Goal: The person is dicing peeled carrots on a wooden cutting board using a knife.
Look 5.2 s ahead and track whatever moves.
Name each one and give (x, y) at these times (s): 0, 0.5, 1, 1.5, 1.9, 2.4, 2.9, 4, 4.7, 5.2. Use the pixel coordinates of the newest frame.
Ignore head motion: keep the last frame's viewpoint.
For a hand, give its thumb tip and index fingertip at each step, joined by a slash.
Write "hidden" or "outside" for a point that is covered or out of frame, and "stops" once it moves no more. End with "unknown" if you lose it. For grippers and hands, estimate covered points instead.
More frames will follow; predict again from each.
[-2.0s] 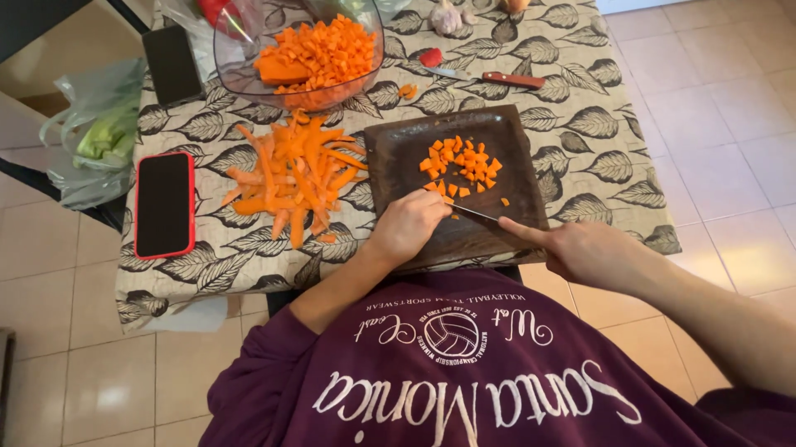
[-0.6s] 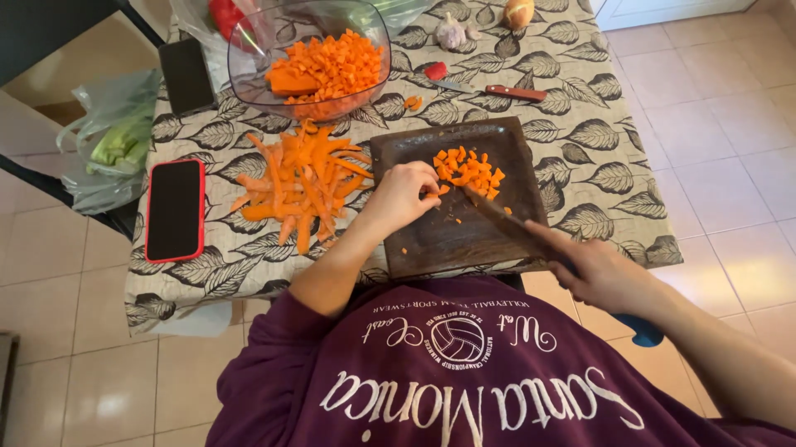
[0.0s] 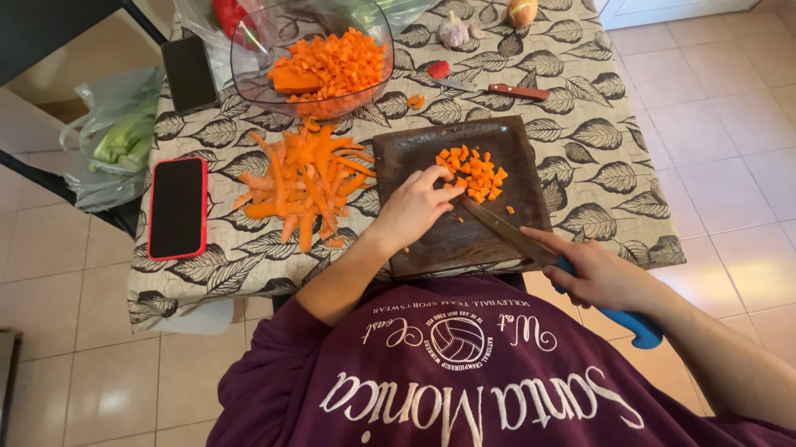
large knife with blue handle: (553, 263) (536, 261) (512, 253) (500, 247) (538, 255) (526, 232) (524, 248) (545, 243) (569, 216) (574, 221)
left hand: (450, 207)/(461, 190) (446, 216)/(439, 187) (441, 211)/(428, 197) (441, 211)/(430, 195) (448, 172)/(446, 166) (441, 170)/(438, 166) (432, 220)/(428, 202) (444, 212)/(450, 205) (437, 163)/(439, 147) (447, 196)/(459, 161)
right hand: (553, 269)/(528, 231) (545, 283)/(519, 233) (527, 277)/(498, 234) (517, 265)/(484, 222) (558, 283)/(525, 234) (546, 255)/(508, 215) (553, 272)/(513, 235) (566, 260)/(527, 226) (588, 241)/(578, 205) (591, 234)/(586, 220)

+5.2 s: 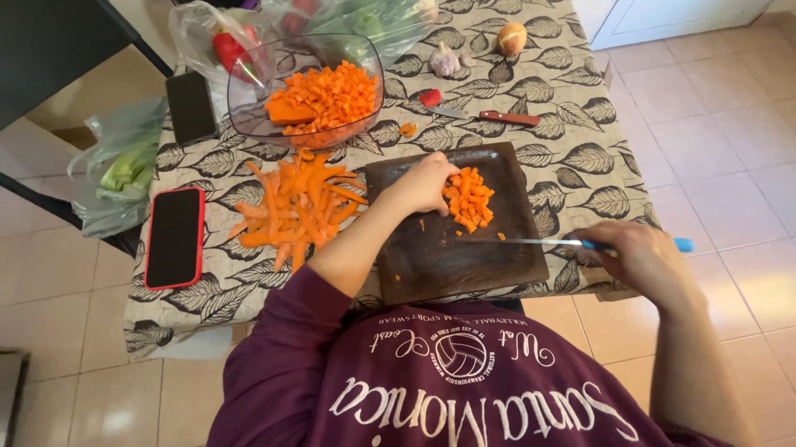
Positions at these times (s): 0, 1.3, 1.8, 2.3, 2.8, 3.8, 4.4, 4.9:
large knife with blue handle: (566, 242) (595, 235) (606, 257) (542, 258) (531, 257) (558, 264) (565, 211) (583, 213)
small pile of diced carrot: (468, 199) (499, 185) (489, 196) (480, 195) stops
left hand: (441, 217)/(453, 182) (482, 180)/(494, 177) (461, 201)/(462, 197) (442, 236)/(445, 222) (440, 235)/(446, 222) (442, 227)/(436, 197) (287, 137)/(285, 112) (275, 137)/(277, 112)
right hand: (583, 255)/(578, 241) (611, 249)/(606, 233) (631, 278)/(631, 266) (559, 288)/(523, 242) (540, 285)/(510, 244) (582, 292)/(559, 250) (595, 251)/(587, 213) (605, 248)/(599, 209)

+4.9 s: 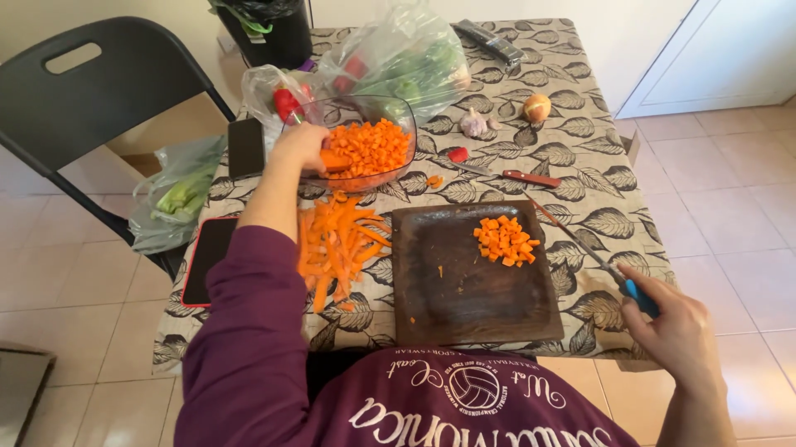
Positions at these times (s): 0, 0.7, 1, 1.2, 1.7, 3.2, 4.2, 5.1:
large knife with blue handle: (607, 268) (610, 261) (523, 230) (427, 184) (428, 177) (513, 279) (581, 286) (513, 288)
peeled carrot (main thick piece): (337, 160) (313, 120) (325, 119) (327, 122) (293, 118) (459, 267) (462, 272) (471, 279)
left hand: (315, 171)/(320, 150) (285, 121)/(301, 90) (295, 124)/(309, 86) (302, 129)/(311, 91) (270, 129)/(267, 91) (472, 318)/(449, 244) (466, 295)/(461, 263) (463, 301)/(476, 269)
right hand: (630, 305)/(624, 265) (629, 300)/(634, 269) (541, 264)/(535, 225) (445, 207)/(430, 171) (441, 194)/(433, 174) (521, 287)/(519, 281) (593, 304)/(617, 315) (542, 315)/(538, 307)

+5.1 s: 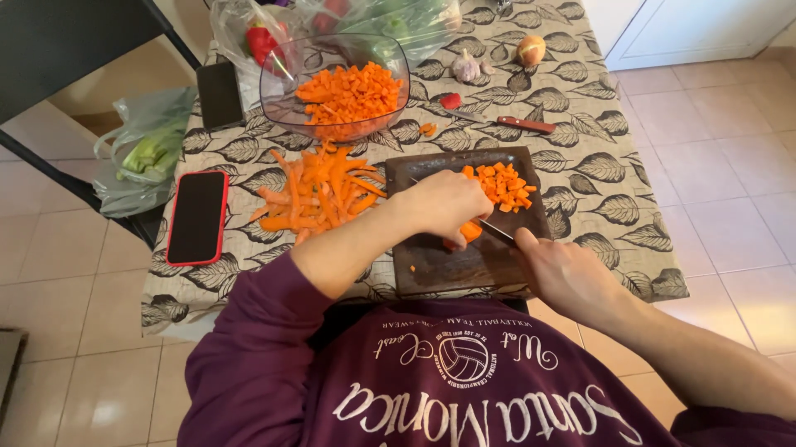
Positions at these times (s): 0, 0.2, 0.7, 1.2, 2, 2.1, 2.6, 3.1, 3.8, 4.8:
large knife with blue handle: (507, 238) (506, 238) (517, 238) (511, 245) (532, 271) (547, 280) (579, 276) (592, 255) (592, 255) (571, 264)
peeled carrot (main thick piece): (464, 232) (466, 232) (469, 226) (467, 227) (457, 223) (447, 230) (431, 165) (484, 203) (480, 227) (467, 248)
halved thick carrot chunk: hidden hidden hidden hidden hidden (435, 213) (429, 161) (393, 178) stops
left hand: (456, 253)/(469, 221) (462, 250)/(473, 219) (465, 255)/(473, 218) (468, 265)/(475, 221) (467, 220)/(476, 224) (447, 208)/(460, 210) (432, 130)/(442, 128) (488, 201)/(498, 203) (457, 249)/(492, 234) (446, 245)/(469, 241)
right hand: (536, 263)/(532, 255) (536, 259)/(530, 253) (533, 239)/(526, 245) (521, 246)/(511, 247) (538, 277)/(528, 268) (555, 289)/(545, 280) (581, 288)/(588, 296) (597, 268)/(599, 291) (594, 270)/(596, 289) (568, 279)/(567, 282)

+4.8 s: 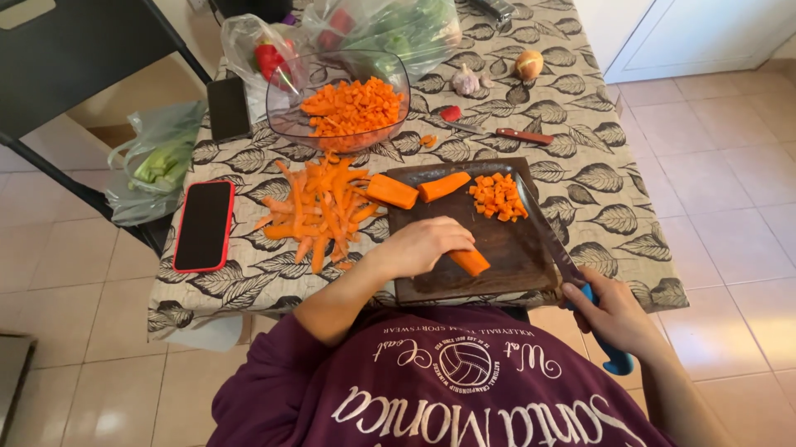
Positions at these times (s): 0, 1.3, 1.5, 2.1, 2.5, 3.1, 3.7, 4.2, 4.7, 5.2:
large knife with blue handle: (570, 273) (537, 277) (538, 265) (574, 298) (544, 278) (540, 263) (542, 293) (528, 293) (533, 270) (516, 282)
peeled carrot (main thick piece): (466, 257) (464, 236) (465, 237) (464, 230) (466, 234) (468, 234) (467, 235) (469, 231) stops
left hand: (446, 253)/(469, 250) (464, 244)/(457, 240) (466, 249)/(455, 244) (460, 245)/(458, 233) (468, 250)/(456, 240) (466, 253)/(456, 242) (468, 253)/(458, 243) (462, 243)/(457, 237) stops
right hand: (568, 288)/(566, 291) (540, 287)/(507, 245) (539, 271)/(501, 233) (573, 313)/(541, 268) (547, 284)/(514, 243) (534, 267)/(498, 230) (531, 301)/(506, 260) (540, 298)/(504, 258) (542, 279)/(499, 237) (535, 299)/(498, 253)

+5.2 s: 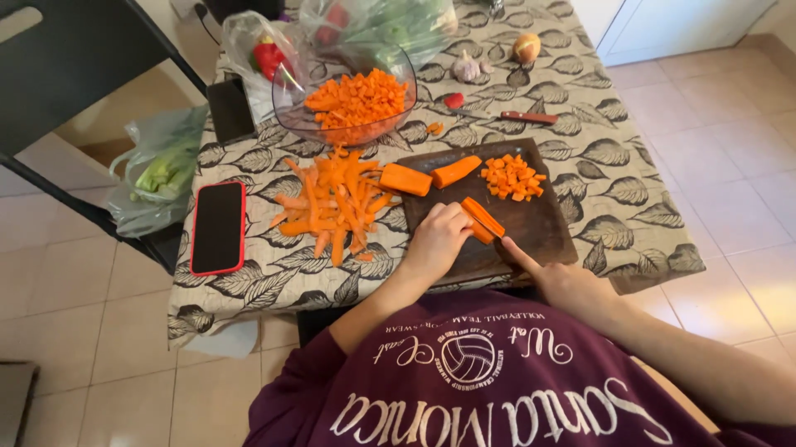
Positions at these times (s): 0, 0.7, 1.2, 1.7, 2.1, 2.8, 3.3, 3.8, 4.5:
large knife with blue handle: (529, 268) (532, 273) (521, 251) (524, 255) (554, 276) (569, 276) (562, 266) (562, 264) (576, 265)
left hand: (475, 234)/(469, 232) (459, 228)/(479, 206) (466, 225)/(481, 218) (465, 228)/(487, 216) (466, 223)/(487, 215) (473, 238)/(470, 210) (476, 233)/(466, 212) stops
right hand: (550, 284)/(508, 240) (551, 284)/(510, 245) (542, 257)/(494, 228) (528, 266)/(497, 232) (568, 293)/(528, 257) (572, 289)/(552, 247) (567, 282)/(548, 240) (566, 274)/(540, 231) (578, 282)/(551, 238)

